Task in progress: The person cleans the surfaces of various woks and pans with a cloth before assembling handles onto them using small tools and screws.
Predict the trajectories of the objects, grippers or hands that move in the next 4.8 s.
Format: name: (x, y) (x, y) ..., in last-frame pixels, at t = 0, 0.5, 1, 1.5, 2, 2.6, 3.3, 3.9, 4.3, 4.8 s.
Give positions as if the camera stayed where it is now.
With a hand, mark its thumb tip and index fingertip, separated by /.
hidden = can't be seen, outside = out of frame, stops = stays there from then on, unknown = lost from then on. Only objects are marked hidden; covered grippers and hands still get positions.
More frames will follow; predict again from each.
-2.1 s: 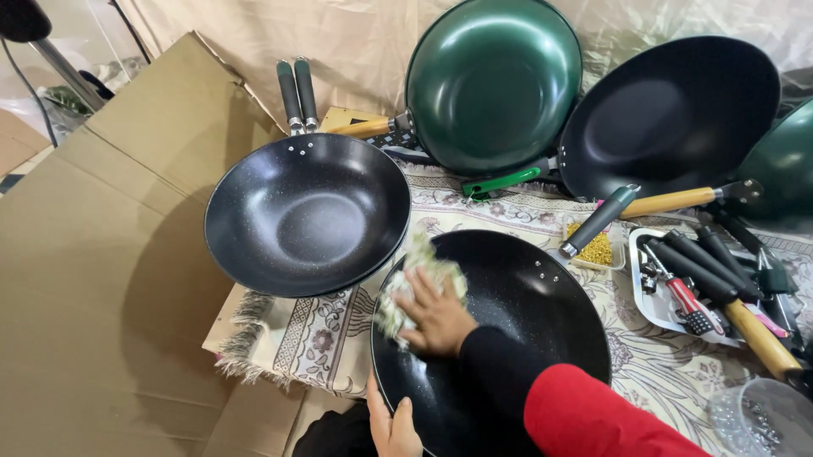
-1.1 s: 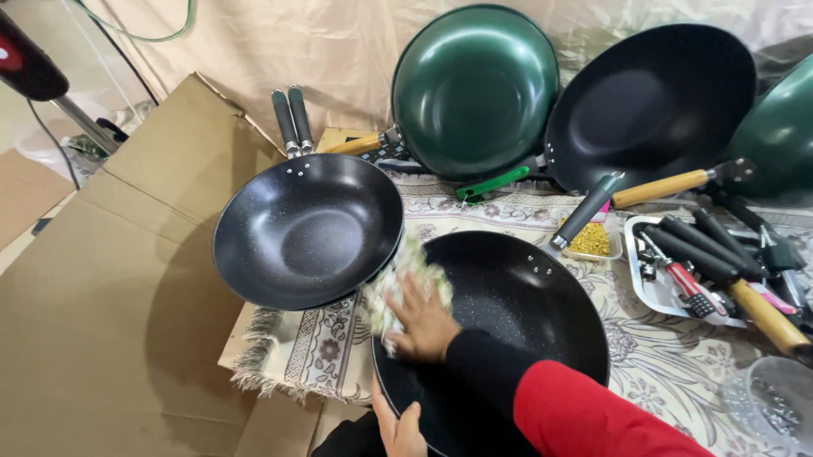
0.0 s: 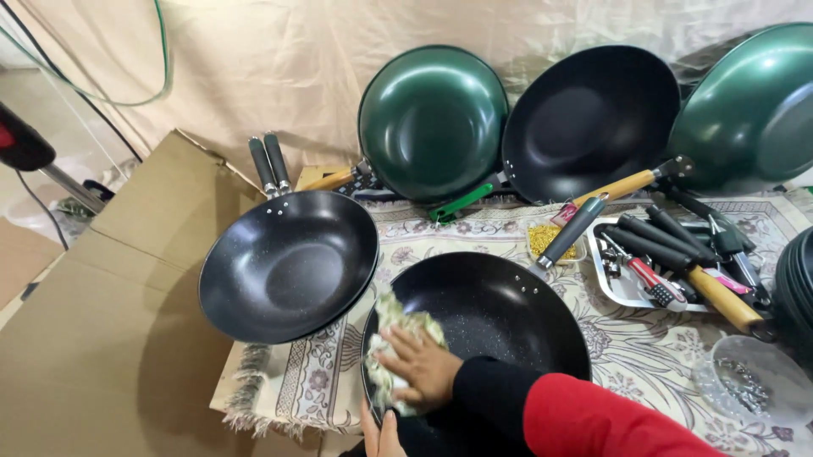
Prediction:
green wok with black interior and gray handle: (478, 349) (467, 356) (452, 364) (451, 363) (457, 361) (463, 361) (458, 373) (473, 386) (485, 395) (498, 412)
stained white cloth: (400, 345) (515, 345) (522, 442) (622, 300) (642, 284) (648, 287) (634, 281) (589, 416) (598, 387) (591, 346)
left hand: (395, 419)/(389, 414) (388, 411)/(364, 382) (354, 386)/(341, 355) (349, 388)/(343, 354) (367, 397)/(367, 349) (414, 411)/(397, 377) (409, 409)/(394, 380) (457, 443)/(435, 407) (425, 440)/(399, 397) outside/(362, 428)
right hand: (389, 394)/(372, 351) (507, 402)/(487, 354) outside (600, 308)/(580, 295) (604, 295)/(596, 290) (611, 294)/(603, 290) (630, 299)/(604, 280) (569, 398)/(568, 370) (587, 391)/(578, 356) (578, 356)/(571, 331)

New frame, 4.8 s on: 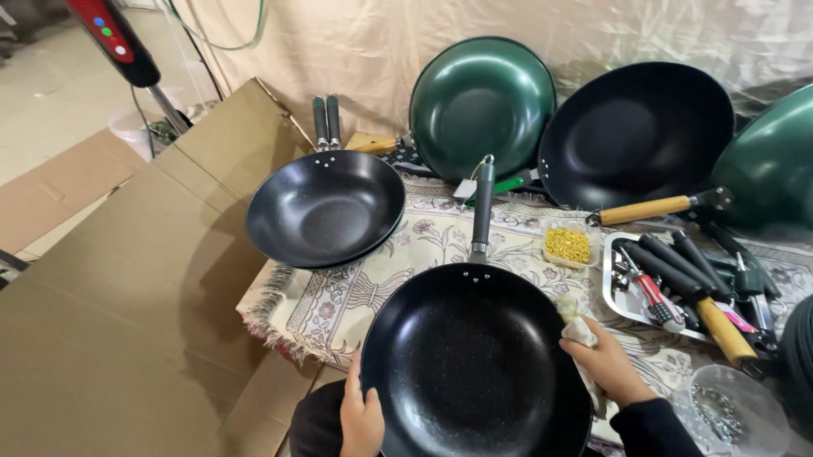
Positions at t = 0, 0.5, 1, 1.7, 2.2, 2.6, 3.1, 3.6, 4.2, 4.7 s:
green wok with black interior and gray handle: (476, 371) (477, 360) (512, 313) (511, 252) (478, 311) (462, 325) (467, 340) (469, 334) (473, 336) (474, 326)
stained white cloth: (578, 336) (591, 355) (580, 262) (576, 279) (514, 377) (443, 375) (507, 265) (484, 393) (516, 260) (481, 379)
left hand: (367, 391)/(356, 354) (385, 405)/(358, 374) (441, 379)/(417, 349) (414, 244)/(433, 238) (394, 254)/(387, 234) (366, 310)/(362, 291) (368, 315)/(365, 302) (373, 304)/(373, 299) (377, 321)/(369, 302) (377, 309)/(377, 300)
right hand: (562, 342)/(563, 321) (573, 366)/(581, 341) (592, 285)/(583, 265) (570, 310)/(554, 297) (492, 434)/(479, 386) outside/(392, 419) (509, 261)/(500, 249) (469, 443)/(445, 428) (523, 263)/(516, 251) (459, 427)/(440, 405)

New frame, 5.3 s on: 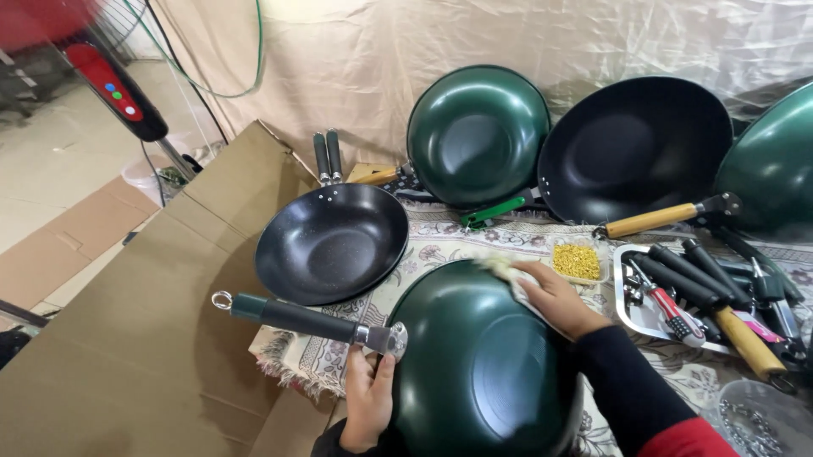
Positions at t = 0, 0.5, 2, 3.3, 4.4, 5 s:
green wok with black interior and gray handle: (483, 362) (479, 367) (475, 384) (485, 367) (494, 317) (483, 312)
stained white cloth: (511, 277) (533, 423) (464, 280) (514, 285) (276, 301) (261, 307)
left hand: (389, 354)/(375, 333) (390, 343)/(382, 332) (403, 352)/(387, 328) (413, 337)/(398, 322) (437, 357)/(418, 333) (423, 357)/(408, 331)
right hand: (517, 284)/(508, 267) outside/(516, 438) (456, 294)/(441, 269) (515, 306)/(512, 273) (296, 323)/(285, 272) (281, 324)/(283, 296)

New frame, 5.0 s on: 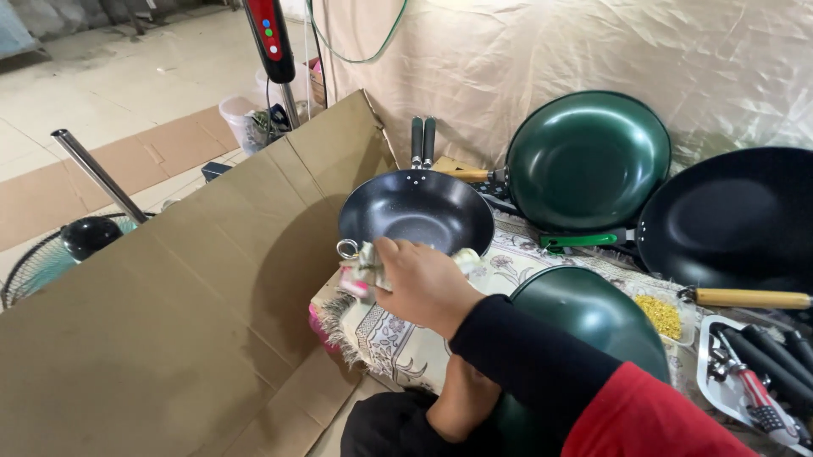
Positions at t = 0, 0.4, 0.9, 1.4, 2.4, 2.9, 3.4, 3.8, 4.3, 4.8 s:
green wok with black interior and gray handle: (584, 336) (586, 335) (596, 344) (591, 356) (559, 382) (585, 397) (592, 388) (599, 394) (601, 384) (581, 363)
stained white cloth: (379, 267) (435, 302) (400, 286) (530, 372) outside (627, 339) (717, 448) outside stops
left hand: (508, 362)/(496, 332) (508, 360)/(502, 333) (516, 368)/(501, 335) (470, 332)/(515, 327) (472, 337)/(459, 310) (509, 346)/(482, 313) (508, 337)/(493, 311) (518, 348)/(498, 323) (529, 313)/(484, 280) (457, 360)/(418, 332)
right hand: (380, 289)/(388, 263) (439, 324)/(428, 278) (406, 309)/(400, 259) (500, 437)/(479, 366) outside/(615, 455) (624, 348)/(616, 312) (675, 443)/(685, 415) outside outside/(679, 428) (684, 410)/(694, 384)

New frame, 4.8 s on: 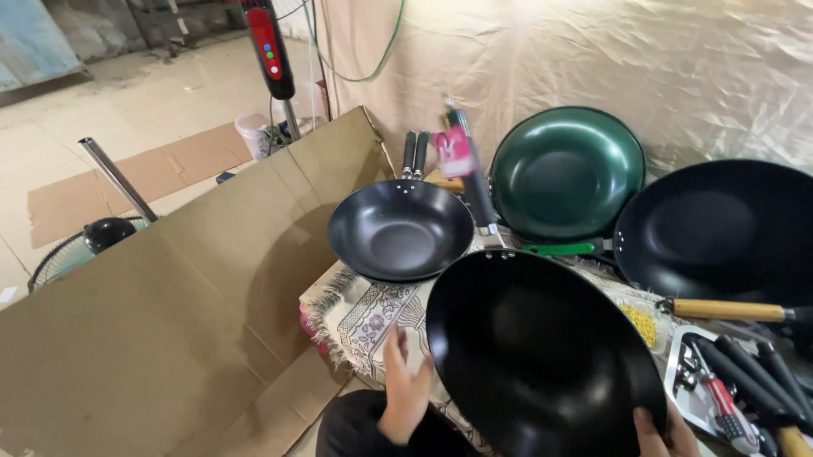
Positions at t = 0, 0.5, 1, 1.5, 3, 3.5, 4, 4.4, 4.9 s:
green wok with black interior and gray handle: (544, 362) (515, 355) (436, 291) (400, 229) (411, 232) stops
left hand: (429, 355)/(395, 328) (421, 414)/(406, 380) (351, 331)/(357, 310) (340, 258)/(331, 241) (402, 335)/(413, 334) unknown
right hand: (637, 409)/(650, 386) (616, 388)/(624, 381) (526, 311)/(536, 290) (468, 243)/(476, 228) (493, 371)/(494, 353) outside/(534, 440) outside outside outside

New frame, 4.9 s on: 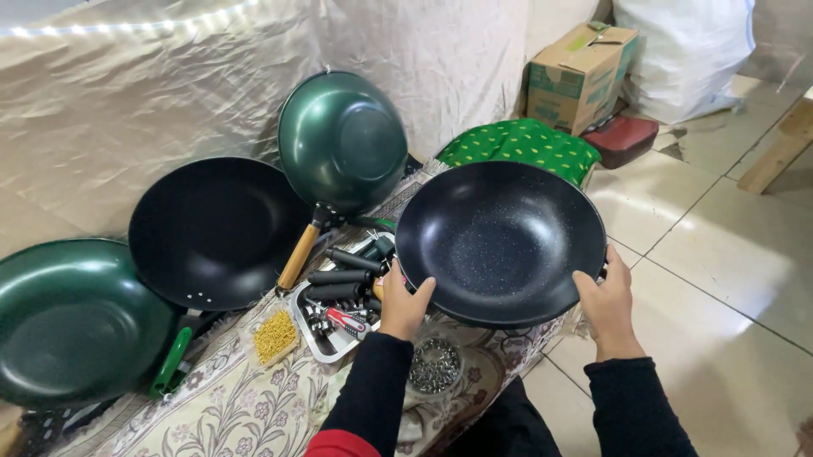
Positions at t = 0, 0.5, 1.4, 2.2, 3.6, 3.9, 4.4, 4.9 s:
handleless green wok with black interior: (500, 241) (503, 245) (313, 398) outside outside outside outside outside
left hand: (438, 279)/(397, 256) (426, 292)/(401, 255) outside outside outside outside outside outside
right hand: (571, 272)/(609, 245) (585, 280)/(617, 240) (428, 382)/(444, 323) (350, 456)/(352, 399) (224, 383)/(202, 364) (231, 395)/(229, 392) (248, 451)/(226, 442) outside

